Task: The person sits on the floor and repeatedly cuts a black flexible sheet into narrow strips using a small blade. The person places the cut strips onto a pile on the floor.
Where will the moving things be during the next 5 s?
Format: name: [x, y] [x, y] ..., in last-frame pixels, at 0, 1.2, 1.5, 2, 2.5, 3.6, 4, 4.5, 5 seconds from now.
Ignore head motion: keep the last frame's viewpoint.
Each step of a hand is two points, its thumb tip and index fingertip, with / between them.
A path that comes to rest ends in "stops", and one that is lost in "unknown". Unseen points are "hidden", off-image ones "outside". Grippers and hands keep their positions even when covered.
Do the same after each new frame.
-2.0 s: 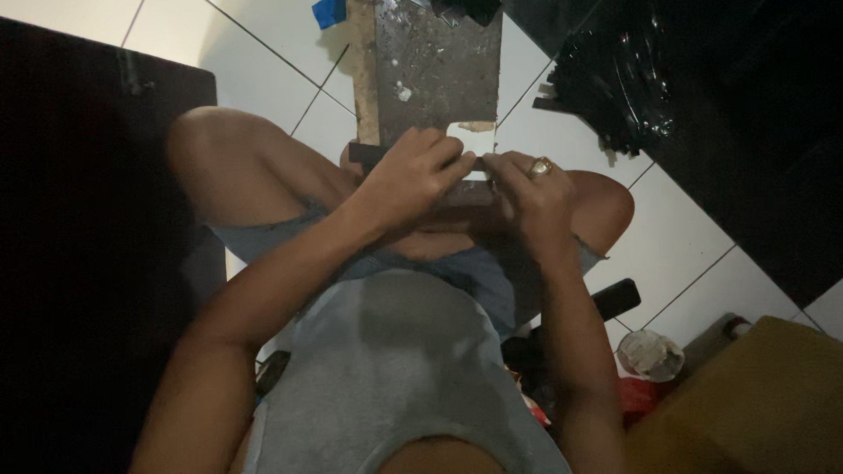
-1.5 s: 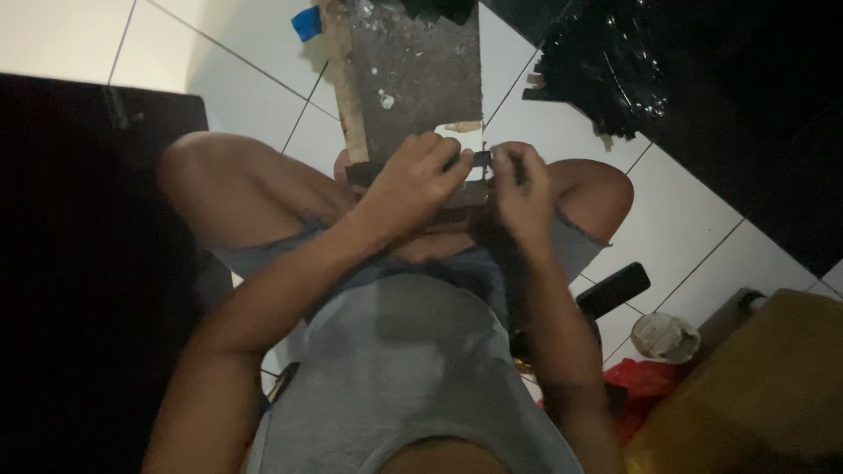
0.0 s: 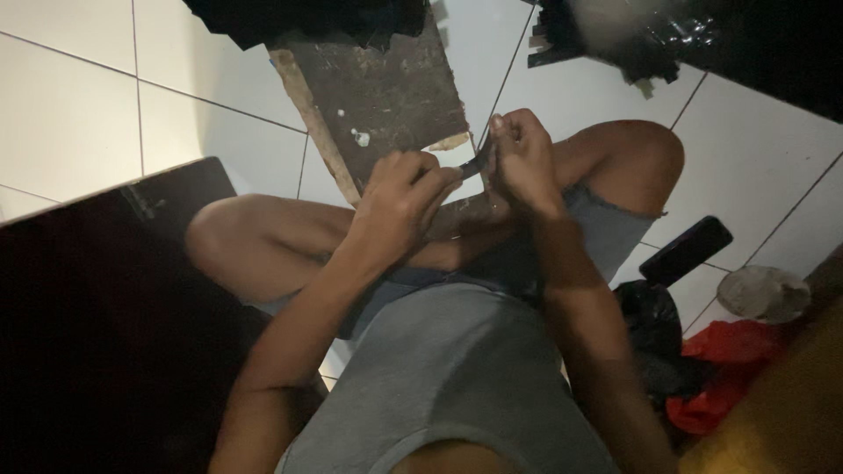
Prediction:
black flexible strip: [464, 170] [488, 148] [570, 140] [372, 182] [376, 186] [436, 175] [443, 172] stops
left hand: [451, 188]/[455, 178] [463, 186]/[477, 166] [467, 191]/[469, 172] [410, 192]/[420, 160] [418, 195]/[427, 176] [439, 189]/[437, 176] [418, 201]/[429, 182] stops
right hand: [494, 117]/[495, 132] [531, 88]/[534, 97] [660, 137]/[662, 136] [463, 201]/[459, 192] [450, 185]/[443, 169] [460, 143]/[466, 153] [466, 141]/[472, 154] [468, 130]/[474, 143] [467, 125]/[473, 140]

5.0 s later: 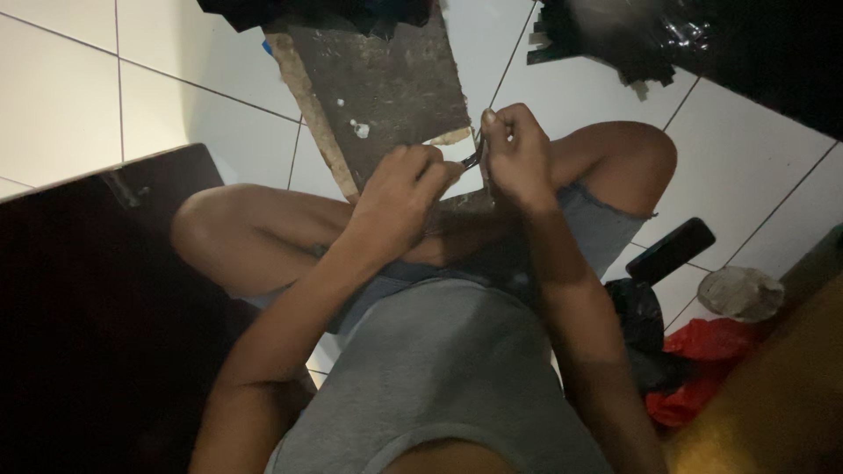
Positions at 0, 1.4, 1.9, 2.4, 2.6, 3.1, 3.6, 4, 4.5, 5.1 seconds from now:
black flexible strip: [469, 162] [479, 154] [478, 147] [559, 141] [562, 140] [478, 174] [474, 178] [448, 180] [423, 174] [425, 177]
left hand: [444, 187]/[458, 168] [457, 190]/[466, 175] [468, 190]/[474, 176] [463, 197]/[474, 181] [482, 194]/[483, 166] [484, 198]/[490, 180] [465, 177]/[469, 169] [430, 174]/[432, 162] [436, 205]/[438, 174] [445, 211]/[444, 169]
right hand: [489, 114]/[492, 129] [488, 93]/[497, 105] [485, 89]/[492, 103] [620, 84]/[619, 88] [614, 163]/[615, 159] [512, 242]/[521, 220] [504, 235]/[506, 225] [503, 204]/[499, 200] [471, 161]/[474, 154] [482, 147]/[481, 156]

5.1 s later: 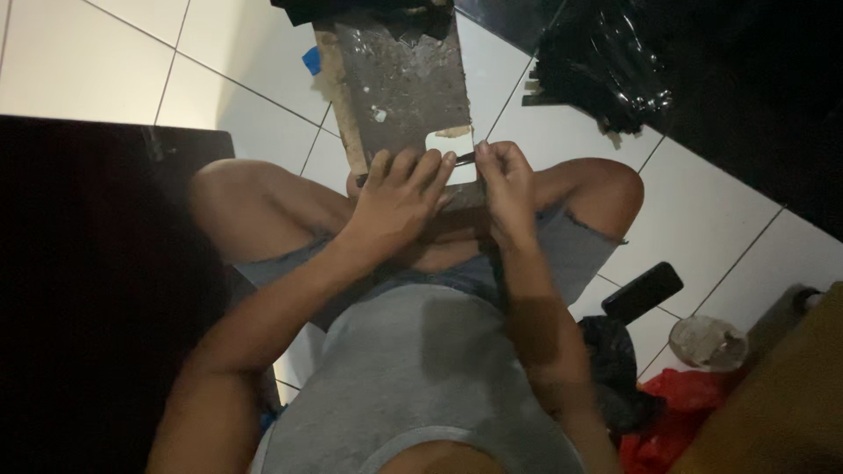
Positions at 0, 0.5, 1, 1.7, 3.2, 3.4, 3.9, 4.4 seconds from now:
black flexible strip: [428, 166] [441, 165] [446, 168] [477, 162] [476, 175] [482, 172] [486, 166] [543, 145]
left hand: [444, 199]/[449, 156] [448, 192]/[465, 156] [456, 184]/[474, 149] [452, 182]/[460, 165] [442, 195]/[466, 174] [455, 189]/[476, 170] [458, 188]/[479, 165] [487, 165]/[493, 145]
right hand: [483, 147]/[480, 156] [497, 140]/[483, 150] [494, 139]/[479, 155] [503, 144]/[495, 150] [497, 143]/[493, 160] [500, 141]/[494, 157] [506, 134]/[501, 149] [583, 120]/[579, 129]

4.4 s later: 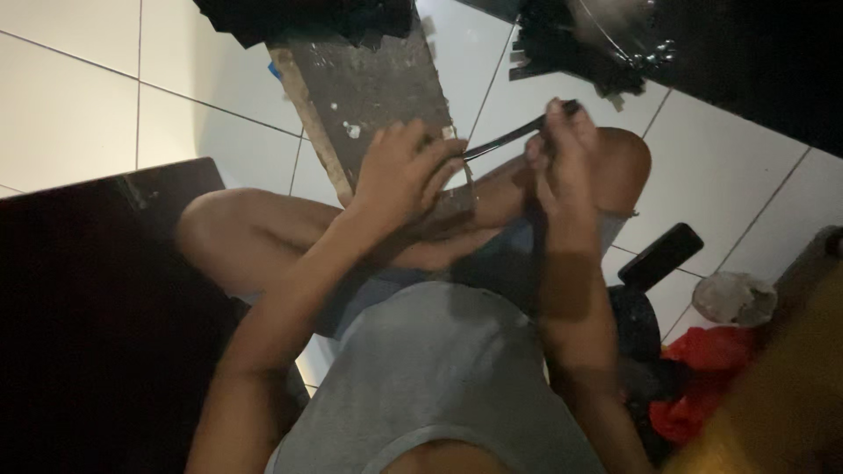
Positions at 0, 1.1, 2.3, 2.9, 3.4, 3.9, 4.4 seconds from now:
black flexible strip: [514, 134] [584, 50] hidden hidden hidden hidden hidden
left hand: [457, 165]/[460, 143] [417, 190]/[417, 169] outside [433, 137]/[431, 109] [446, 136]/[444, 118] [442, 138]/[445, 122] [438, 149]/[446, 131]
right hand: [554, 100]/[552, 110] [655, 24]/[639, 37] [530, 176]/[528, 163] [471, 121]/[460, 98] [466, 125]/[457, 109] [474, 130]/[464, 115] [491, 135]/[478, 117]

